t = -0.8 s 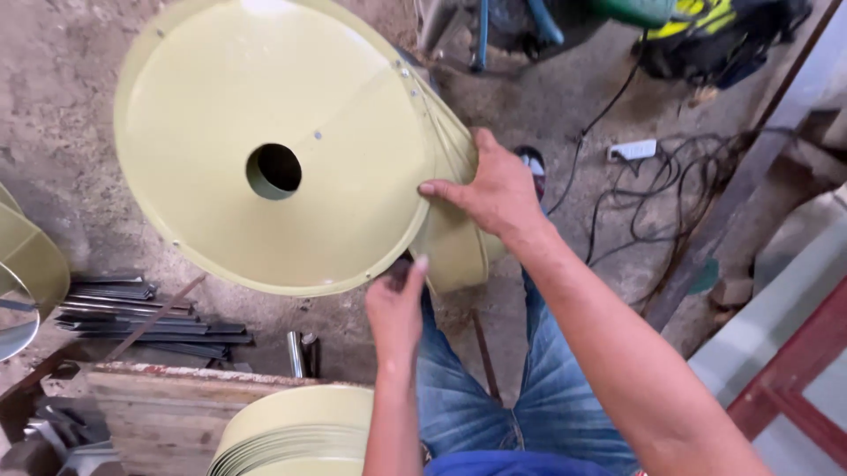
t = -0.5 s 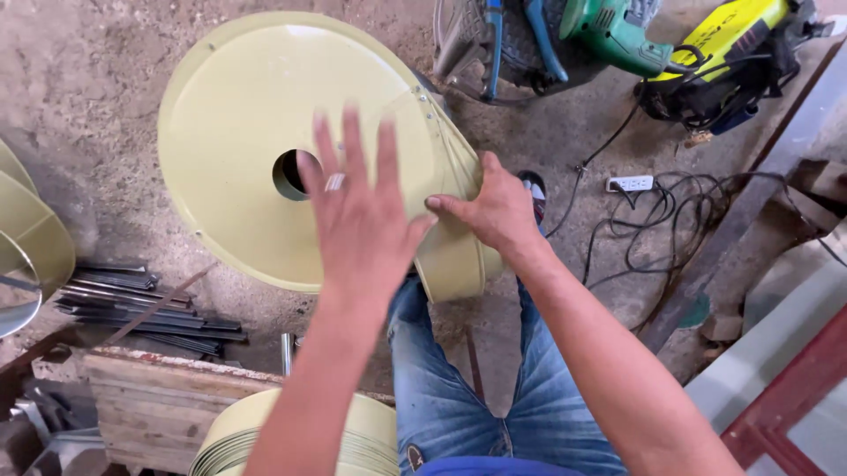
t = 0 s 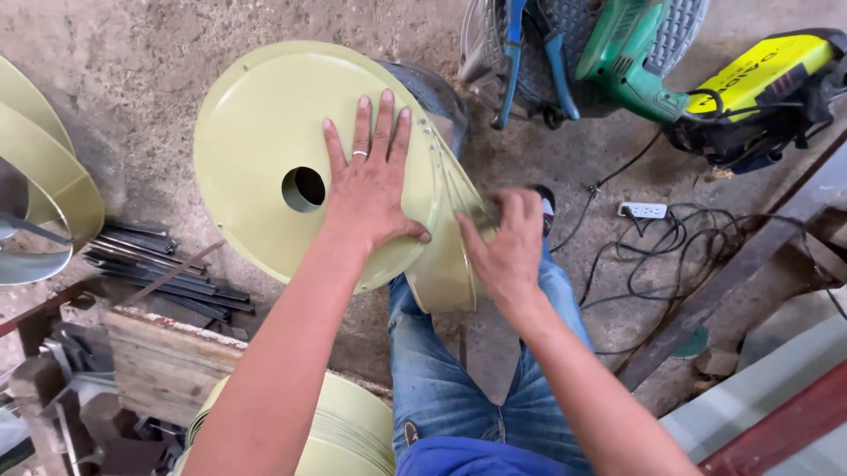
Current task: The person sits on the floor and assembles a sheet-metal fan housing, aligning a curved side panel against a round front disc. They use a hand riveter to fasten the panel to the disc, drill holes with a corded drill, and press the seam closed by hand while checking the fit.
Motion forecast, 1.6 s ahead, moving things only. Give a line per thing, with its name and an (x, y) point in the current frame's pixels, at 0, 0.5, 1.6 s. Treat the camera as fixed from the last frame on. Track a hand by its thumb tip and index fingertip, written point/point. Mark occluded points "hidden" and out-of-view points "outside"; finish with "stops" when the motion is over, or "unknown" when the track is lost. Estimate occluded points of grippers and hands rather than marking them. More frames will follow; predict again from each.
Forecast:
pale yellow sheet-metal fan housing: (331, 168) (346, 174) (352, 175)
left hand: (424, 244)/(401, 110) (452, 253)/(423, 128) (471, 240)/(425, 121)
right hand: (448, 230)/(487, 198) (465, 262)/(492, 229) (443, 283)/(488, 219)

